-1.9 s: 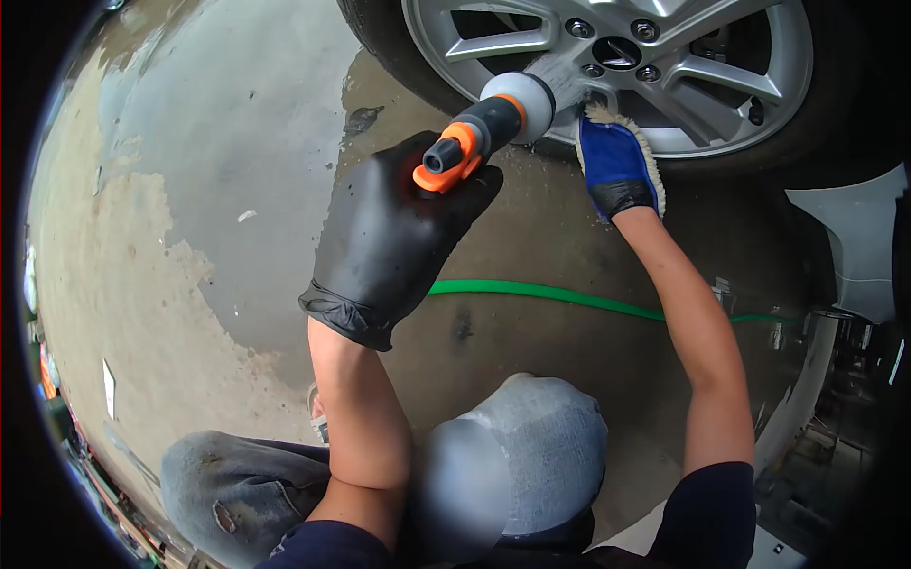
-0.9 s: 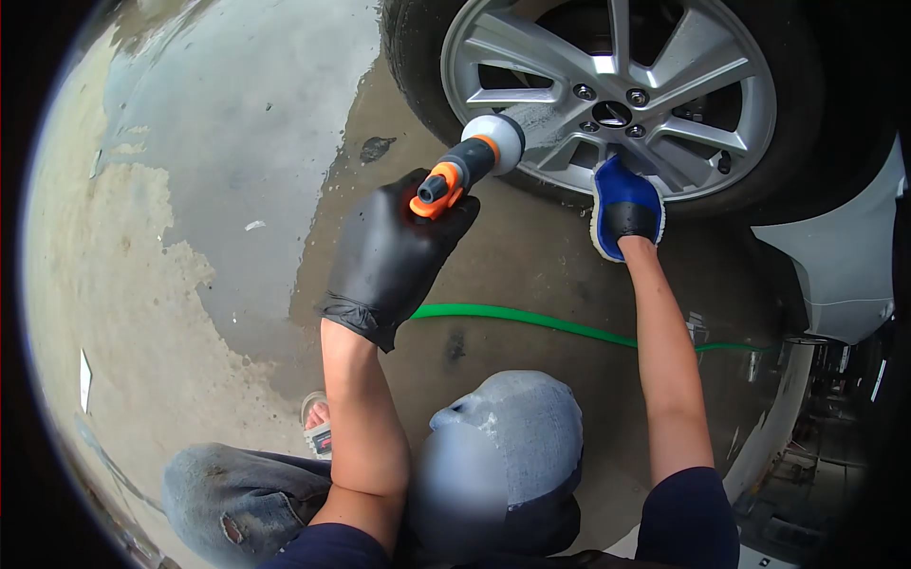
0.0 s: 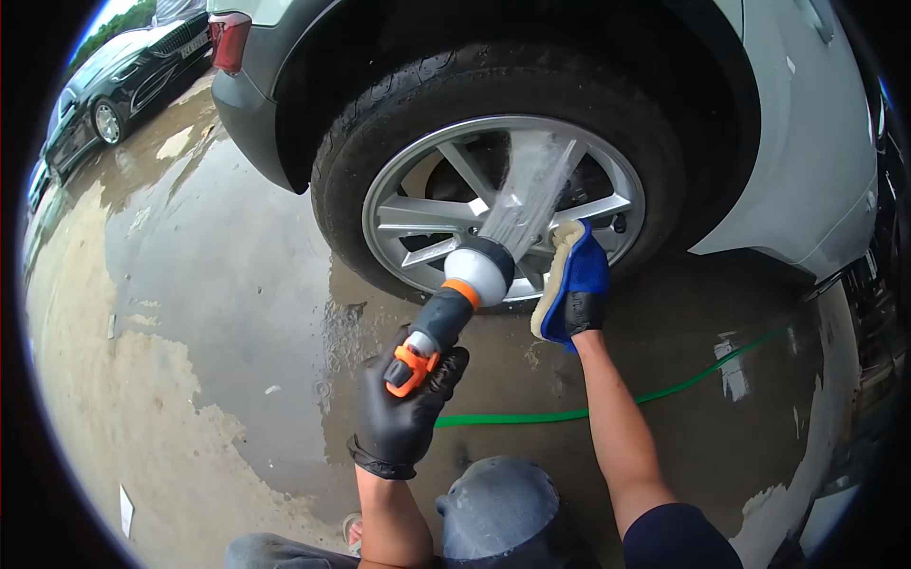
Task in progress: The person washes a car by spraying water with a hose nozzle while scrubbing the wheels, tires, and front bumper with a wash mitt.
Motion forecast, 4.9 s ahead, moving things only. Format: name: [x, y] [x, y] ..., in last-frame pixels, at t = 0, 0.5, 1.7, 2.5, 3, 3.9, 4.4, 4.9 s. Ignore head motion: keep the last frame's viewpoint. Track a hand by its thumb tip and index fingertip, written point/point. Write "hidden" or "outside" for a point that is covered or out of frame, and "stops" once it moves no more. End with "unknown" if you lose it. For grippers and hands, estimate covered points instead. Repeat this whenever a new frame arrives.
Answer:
orange and grey spray nozzle on green hose: [446, 313] [458, 303] [437, 316] [359, 339] [308, 341] [376, 329] [274, 338] [319, 328]
blue and cream wash mitt: [571, 279] [628, 258] [551, 175] [446, 325] [391, 242] [543, 309] [359, 244] [633, 187]
left hand: [447, 351]/[439, 339] [474, 357]/[464, 334] [448, 374]/[445, 337] [378, 368]/[372, 373] [326, 367]/[326, 369] [385, 360]/[389, 356] [289, 364]/[295, 357] [330, 363]/[331, 351]
right hand: [576, 239]/[564, 232] [612, 222]/[612, 208] [525, 177]/[524, 139] [430, 317]/[441, 286] [374, 236]/[370, 211] [562, 285]/[544, 254] [324, 225]/[313, 198] [621, 165]/[656, 141]

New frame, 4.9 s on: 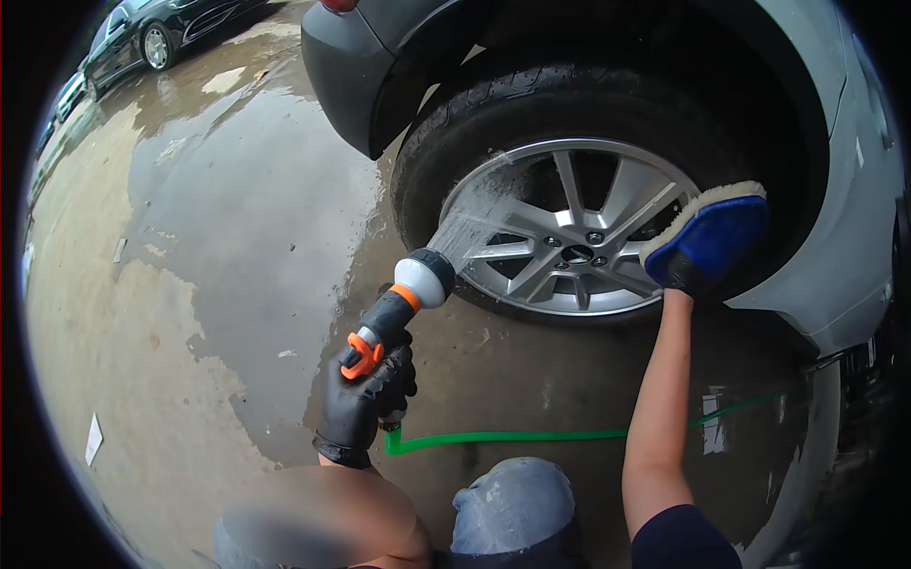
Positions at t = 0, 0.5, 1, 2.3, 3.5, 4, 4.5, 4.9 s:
orange and grey spray nozzle on green hose: [394, 312] [390, 317] [416, 316] [443, 459] [778, 524] [836, 436] [840, 439] [853, 394]
blue and cream wash mitt: [706, 236] [485, 321] [508, 288] [694, 520] hidden hidden hidden hidden
left hand: [402, 352]/[401, 339] [411, 354]/[408, 355] [425, 351]/[422, 354] [468, 496]/[460, 507] [772, 555]/[760, 553] [835, 443]/[833, 456] [838, 452]/[836, 453] [852, 405]/[851, 407]
right hand: [699, 213]/[736, 200] [486, 287]/[460, 279] [510, 234]/[474, 226] [684, 478]/[667, 505] unknown

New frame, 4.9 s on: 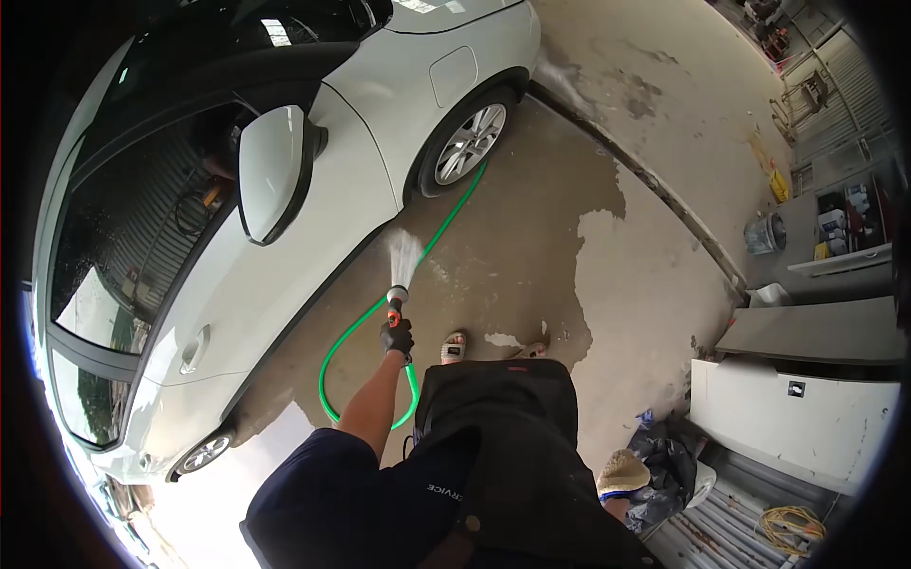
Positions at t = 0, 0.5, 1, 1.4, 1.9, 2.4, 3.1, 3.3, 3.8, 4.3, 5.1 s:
orange and grey spray nozzle on green hose: [396, 306] [476, 208] [523, 181] [522, 183] [503, 185] [490, 179] [505, 165] [504, 163] [499, 164] stops
blue and cream wash mitt: [622, 475] [716, 309] [725, 204] [642, 126] [528, 133] [468, 140] [487, 115] [489, 111] [490, 121] stops
left hand: [406, 324]/[406, 327] [487, 224]/[487, 227] [540, 192]/[537, 195] [539, 186]/[540, 190] [517, 181]/[517, 183] [504, 177]/[501, 178] [519, 168]/[517, 171] [518, 166]/[516, 168] [513, 169]/[509, 170] stops
right hand: [615, 468]/[620, 467] [708, 303]/[710, 302] [718, 188]/[711, 190] [633, 114]/[624, 120] [525, 138]/[517, 126] [459, 141]/[454, 133] [473, 133]/[466, 130] [477, 128]/[470, 125] [483, 132]/[476, 129] [475, 129]/[466, 131] [475, 129]/[468, 124]

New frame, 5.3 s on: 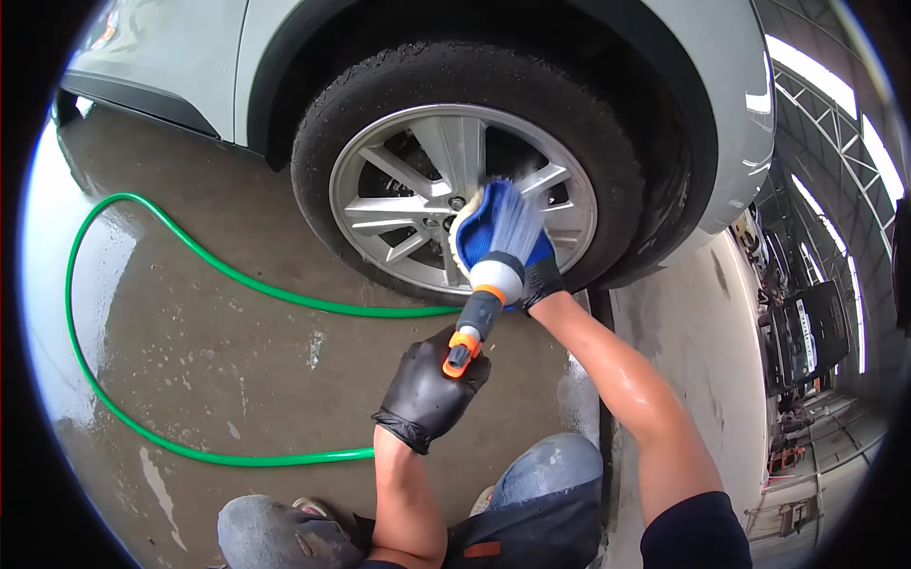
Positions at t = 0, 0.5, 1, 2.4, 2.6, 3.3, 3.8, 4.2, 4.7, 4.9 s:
orange and grey spray nozzle on green hose: [481, 310] [488, 312] [481, 307] [506, 318] [480, 308] [461, 317] [433, 309] [434, 287] [414, 299] [411, 298]
blue and cream wash mitt: [501, 238] [592, 232] [589, 239] [588, 238] [579, 208] [574, 248] [516, 250] [501, 256] [472, 244] [425, 285]
left hand: [476, 355]/[468, 344] [490, 357]/[478, 346] [489, 355]/[479, 355] [511, 367]/[497, 358] [496, 358]/[481, 350] [474, 364]/[460, 362] [455, 350]/[448, 364] [461, 326]/[451, 337] [439, 335]/[435, 343] [438, 336]/[433, 340]
right hand: [491, 227]/[493, 219] [550, 229]/[550, 208] [550, 235]/[554, 216] [556, 238]/[549, 203] [547, 209]/[547, 181] [529, 242]/[535, 228] [507, 215]/[513, 212] [493, 228]/[503, 222] [445, 230]/[459, 212] [406, 264]/[418, 254]

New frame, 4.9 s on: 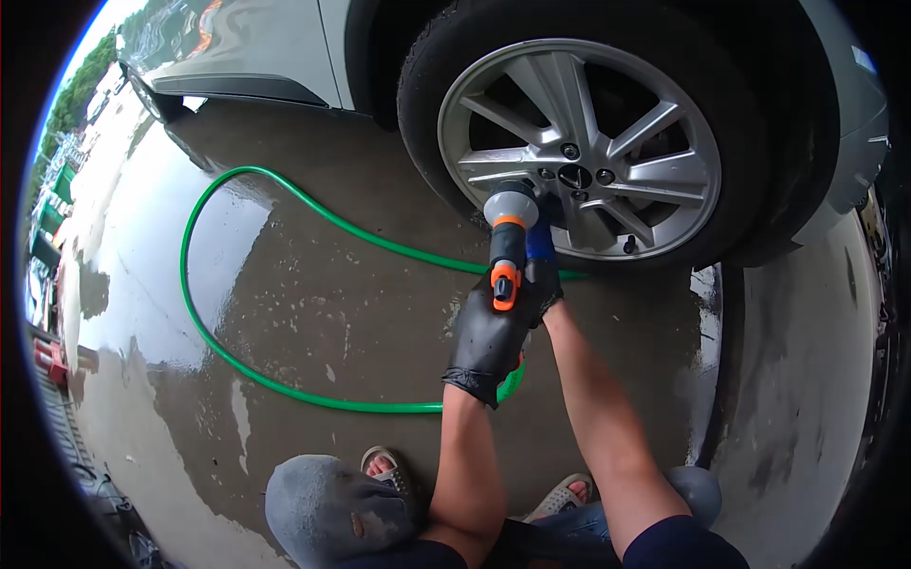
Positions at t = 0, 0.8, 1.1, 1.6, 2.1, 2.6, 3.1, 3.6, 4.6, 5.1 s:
orange and grey spray nozzle on green hose: [508, 245] [407, 242] [402, 236] [364, 233] [381, 230] [417, 242] [429, 246] [410, 239] [383, 249] [394, 248]
blue and cream wash mitt: [539, 242] [494, 141] [517, 132] [470, 164] [617, 123] [551, 95] [499, 143] [598, 112] [484, 184] [473, 189]
left hand: [533, 289]/[529, 294] [439, 283]/[442, 282] [432, 280]/[438, 279] [392, 268]/[400, 273] [411, 272]/[417, 275] [437, 295]/[440, 296] [446, 298]/[445, 304] [430, 288]/[433, 291] [403, 293]/[410, 297] [410, 288]/[417, 298]
right hand: [520, 218]/[533, 209] [471, 117]/[478, 101] [491, 131]/[480, 111] [432, 155]/[435, 155] [572, 104]/[582, 97] [519, 95]/[503, 55] [473, 128]/[471, 107] [560, 136]/[537, 114] [454, 163]/[458, 135] [443, 180]/[446, 172]

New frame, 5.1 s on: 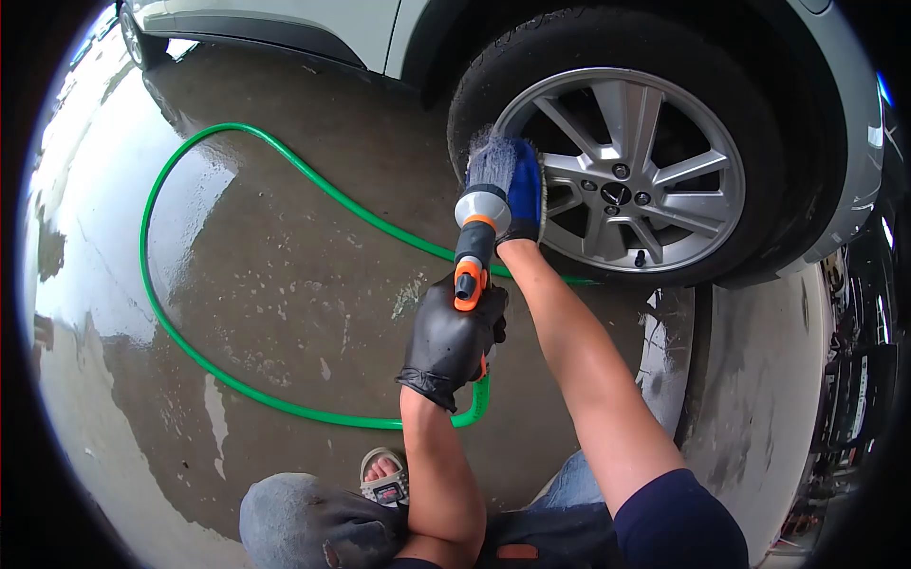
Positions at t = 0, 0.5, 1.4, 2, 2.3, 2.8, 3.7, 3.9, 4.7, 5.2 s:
orange and grey spray nozzle on green hose: [475, 245] [502, 245] [480, 227] [462, 222] [494, 229] [451, 187] [417, 222] [445, 232] [460, 257] [494, 261]
blue and cream wash mitt: [518, 188] [522, 166] [572, 181] [587, 161] [601, 174] [586, 145] [579, 198] [528, 216] [518, 224] [545, 235]
left hand: [496, 290]/[495, 301] [515, 300]/[508, 305] [502, 280]/[495, 284] [480, 277]/[477, 280] [503, 274]/[497, 286] [467, 240]/[470, 246] [440, 258]/[443, 273] [460, 275]/[461, 287] [470, 298]/[468, 305] [506, 306]/[492, 300]
right hand: [488, 174]/[491, 165] [516, 154]/[524, 137] [544, 165]/[543, 152] [560, 135]/[565, 131] [571, 159]/[563, 141] [546, 149]/[538, 141] [552, 197]/[537, 172] [503, 213]/[497, 198] [522, 194]/[512, 187] [556, 209]/[554, 193]

